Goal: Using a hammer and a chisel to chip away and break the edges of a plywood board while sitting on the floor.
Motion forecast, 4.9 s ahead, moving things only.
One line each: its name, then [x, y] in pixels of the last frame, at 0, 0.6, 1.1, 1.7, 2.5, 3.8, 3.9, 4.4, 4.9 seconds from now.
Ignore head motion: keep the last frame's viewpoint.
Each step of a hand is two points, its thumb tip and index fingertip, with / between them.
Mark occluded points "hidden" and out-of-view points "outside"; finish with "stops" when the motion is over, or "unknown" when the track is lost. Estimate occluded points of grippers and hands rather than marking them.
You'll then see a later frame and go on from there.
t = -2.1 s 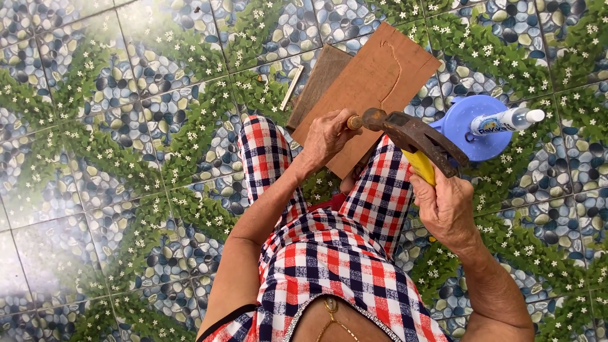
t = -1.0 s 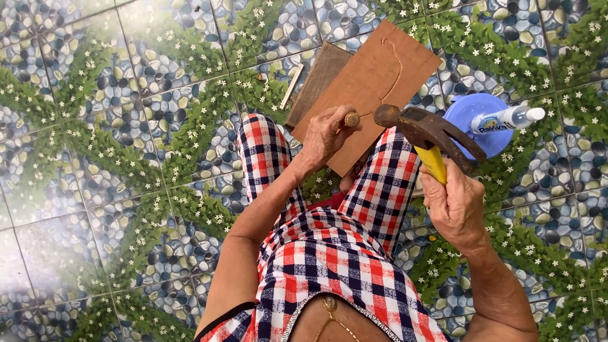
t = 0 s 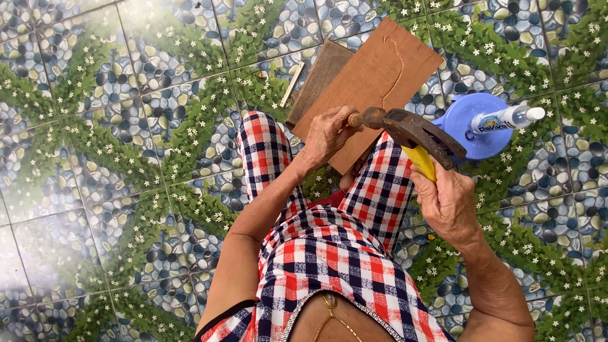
claw hammer with yellow handle: [416, 151] [417, 152] [419, 153] [413, 148] [428, 149] [422, 153] [424, 155] [420, 143] [428, 144]
right hand: [418, 175]/[419, 162] [418, 176]/[421, 161] [422, 171]/[421, 163] [414, 174]/[417, 170] [425, 170]/[425, 169] [423, 174]/[423, 168] [423, 174]/[423, 168] [422, 165]/[418, 164] [426, 166]/[425, 168]

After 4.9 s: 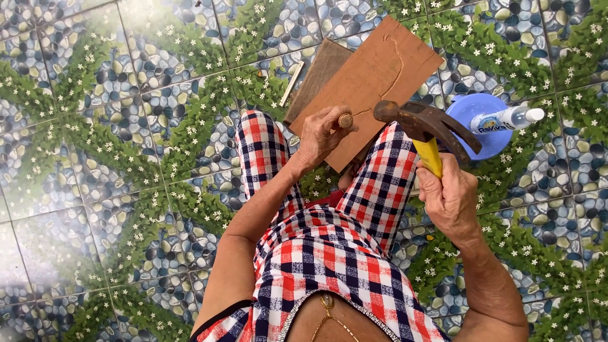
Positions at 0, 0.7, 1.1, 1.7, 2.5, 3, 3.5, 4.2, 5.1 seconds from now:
claw hammer with yellow handle: [426, 144] [417, 145] [418, 146] [426, 154] [433, 156] [419, 139] [414, 141] [400, 159] [370, 193]
chisel with wooden handle: [343, 122] [348, 121] [349, 121] [348, 120] [352, 119] [343, 112] [341, 114] [284, 103] [317, 121]
left hand: [358, 125]/[351, 114] [360, 126]/[353, 116] [360, 126]/[353, 116] [359, 125]/[352, 117] [360, 125]/[355, 118] [358, 118]/[349, 116] [357, 120]/[349, 111] [291, 96]/[287, 93] [328, 117]/[325, 112]
right hand: [423, 167]/[422, 169] [417, 168]/[416, 169] [416, 169]/[416, 170] [422, 169]/[423, 168] [423, 171]/[425, 164] [416, 163]/[415, 162] [412, 164]/[412, 164] [400, 179]/[399, 179] [374, 205]/[375, 206]

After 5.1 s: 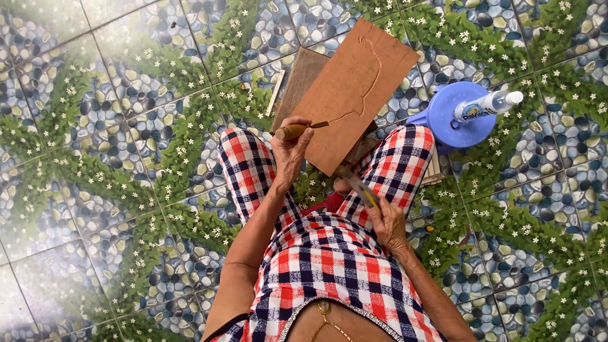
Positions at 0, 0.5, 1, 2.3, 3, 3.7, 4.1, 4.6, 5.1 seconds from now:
claw hammer with yellow handle: [364, 193] [374, 179] [374, 180] [374, 180] [377, 178] [370, 183] [368, 173] [380, 167] [388, 164]
chisel with wooden handle: [301, 129] [294, 128] [287, 123] [288, 132] [307, 138] [317, 135] [322, 133] [314, 129] [314, 126]
left hand: [312, 125]/[308, 120] [302, 126]/[295, 117] [290, 121]/[284, 114] [293, 129]/[284, 124] [317, 136]/[311, 133] [333, 126]/[331, 121] [334, 133]/[333, 117] [330, 127]/[324, 117] [331, 125]/[323, 118]
right hand: [369, 205]/[370, 205] [378, 193]/[368, 199] [379, 195]/[367, 198] [379, 194]/[368, 197] [382, 195]/[371, 196] [383, 192]/[372, 175] [385, 186]/[376, 170] [394, 186]/[382, 174] [399, 182]/[387, 184]

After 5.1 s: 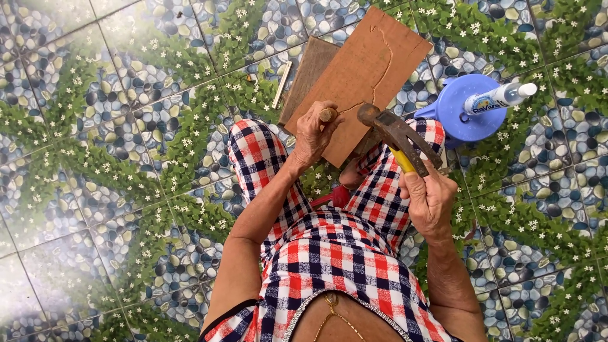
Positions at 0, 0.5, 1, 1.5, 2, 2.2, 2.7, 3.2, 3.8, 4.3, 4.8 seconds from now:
claw hammer with yellow handle: [401, 155] [400, 155] [400, 159] [406, 164] [396, 138] [394, 139] [398, 146] [397, 141] [382, 153] [387, 147] [387, 133]
chisel with wooden handle: [326, 116] [329, 113] [336, 113] [324, 110] [313, 107] [307, 105] [320, 113] [326, 111] hidden hidden [319, 116]
left hand: [342, 115]/[335, 108] [344, 114]/[338, 106] [347, 117]/[344, 113] [344, 117]/[341, 116] [331, 110]/[326, 113] [320, 105]/[316, 99] [338, 112]/[332, 109] [343, 112]/[337, 107] [343, 116]/[345, 113] [343, 117]/[344, 109] [338, 120]/[332, 116]
right hand: [413, 173]/[400, 176] [413, 171]/[399, 179] [409, 167]/[400, 150] [404, 167]/[392, 154] [412, 159]/[393, 155] [405, 158]/[390, 161] [406, 164]/[392, 167] [409, 160]/[396, 160] [405, 171]/[391, 159] [397, 166]/[387, 151] [403, 154]/[384, 149]

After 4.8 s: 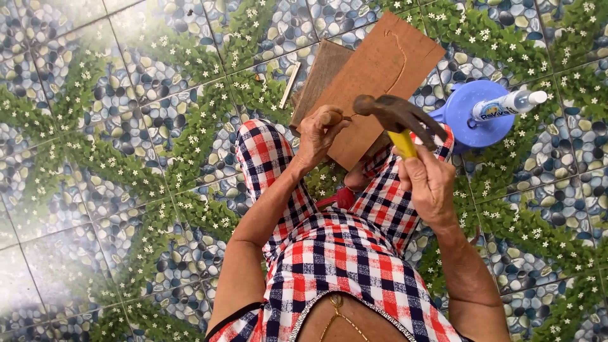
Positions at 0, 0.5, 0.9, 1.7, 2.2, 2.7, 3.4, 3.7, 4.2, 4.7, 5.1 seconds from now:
claw hammer with yellow handle: [400, 137] [418, 138] [399, 146] [392, 130] [389, 126] [429, 130] [414, 131] [448, 136] [436, 149] stops
chisel with wooden handle: [332, 117] [358, 112] [359, 116] [347, 102] [342, 102] [371, 114] [358, 107] [332, 104] [346, 112] stops
left hand: [350, 121]/[344, 118] [369, 120]/[361, 115] [369, 120]/[360, 117] [365, 111]/[351, 113] [363, 112]/[349, 114] [374, 121]/[368, 120] [367, 116]/[358, 114] [355, 109]/[347, 112] [364, 120]/[354, 117] stops
right hand: [415, 159]/[396, 153] [429, 161]/[412, 155] [421, 165]/[411, 156] [407, 143]/[400, 130] [402, 140]/[393, 130] [436, 154]/[416, 148] [426, 156]/[407, 153] [452, 161]/[428, 151] [442, 170]/[422, 164] stops

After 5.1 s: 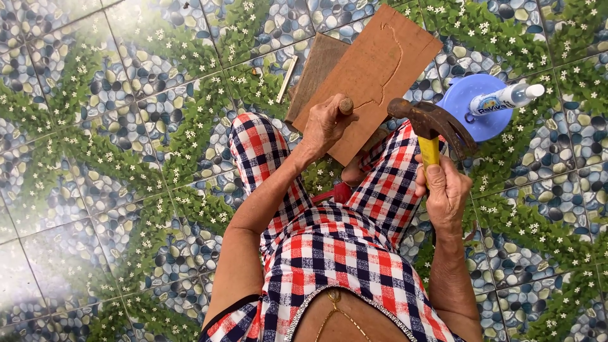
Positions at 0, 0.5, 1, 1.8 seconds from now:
claw hammer with yellow handle: [428, 143] [420, 141] [421, 142] [411, 142]
right hand: [434, 164]/[417, 160] [428, 161]/[411, 158] [428, 161]/[411, 159] [423, 160]/[409, 148]

